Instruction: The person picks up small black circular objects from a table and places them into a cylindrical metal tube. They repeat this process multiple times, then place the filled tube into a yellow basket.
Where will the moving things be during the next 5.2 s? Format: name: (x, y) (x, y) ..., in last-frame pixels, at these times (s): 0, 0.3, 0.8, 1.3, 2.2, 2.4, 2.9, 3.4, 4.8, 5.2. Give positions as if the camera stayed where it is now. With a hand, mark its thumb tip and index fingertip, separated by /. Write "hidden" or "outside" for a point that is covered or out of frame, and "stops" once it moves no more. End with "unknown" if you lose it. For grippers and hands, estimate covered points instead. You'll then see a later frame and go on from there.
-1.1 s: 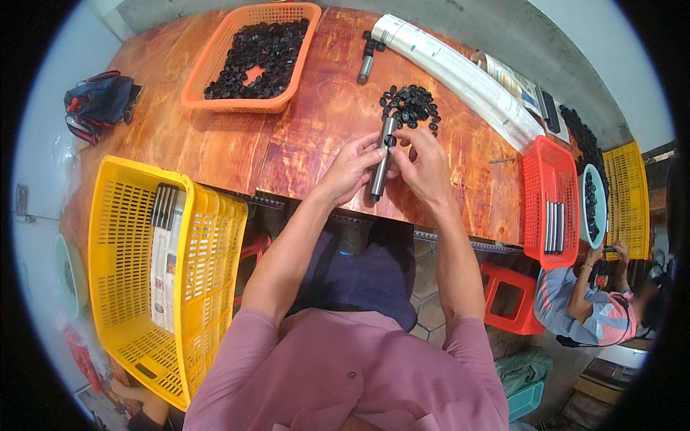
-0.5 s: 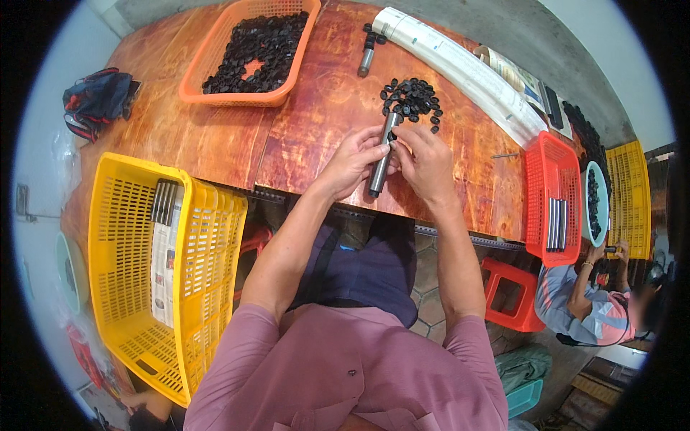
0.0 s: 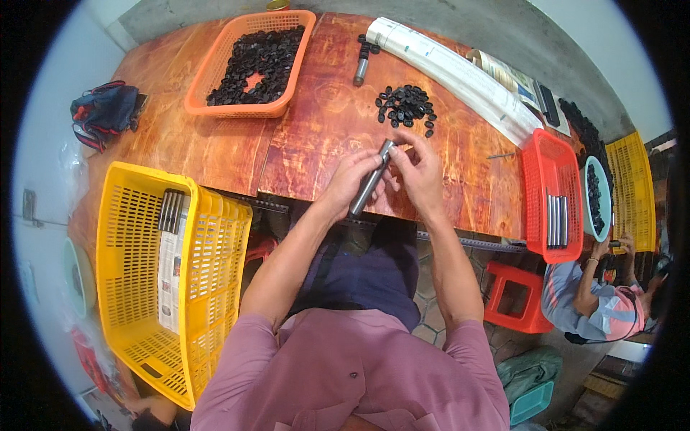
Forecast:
metal tube: (371, 179) (372, 207) (375, 202) (379, 172) (371, 160) (373, 161) (369, 161) (368, 165) (364, 159) (360, 163)
left hand: (378, 154)/(388, 160) (381, 172)/(391, 186) (389, 175)/(394, 187) (388, 176)/(391, 160) (379, 171)/(383, 152) (379, 173)/(384, 154) (379, 171)/(385, 154) (375, 176)/(377, 157) (377, 169)/(377, 154) (373, 173)/(371, 158)
right hand: (392, 150)/(393, 141) (389, 166)/(386, 166) (400, 165)/(396, 158) (409, 156)/(403, 146) (404, 164)/(404, 156) (405, 166)/(406, 156) (388, 127)/(394, 134) (388, 130)/(394, 136) stops

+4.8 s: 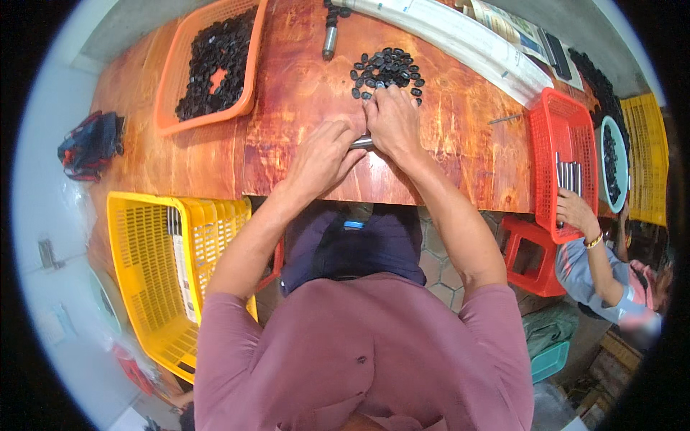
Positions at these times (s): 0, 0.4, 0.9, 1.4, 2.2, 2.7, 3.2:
metal tube: (345, 144) (341, 148) (346, 154) (344, 124) (330, 137) stops
small black oval cap: hidden hidden hidden (357, 137) (361, 127) (364, 120) (366, 124)
left hand: (360, 153)/(358, 136) (357, 156)/(353, 141) (361, 164)/(359, 143) (348, 122)/(350, 123) (321, 118)/(340, 121) stops
right hand: (368, 102)/(376, 102) (364, 106)/(373, 107) (365, 112)/(375, 113) (396, 89)/(396, 103) (361, 131)/(361, 125) (374, 121)/(369, 112) (374, 127)/(369, 115)

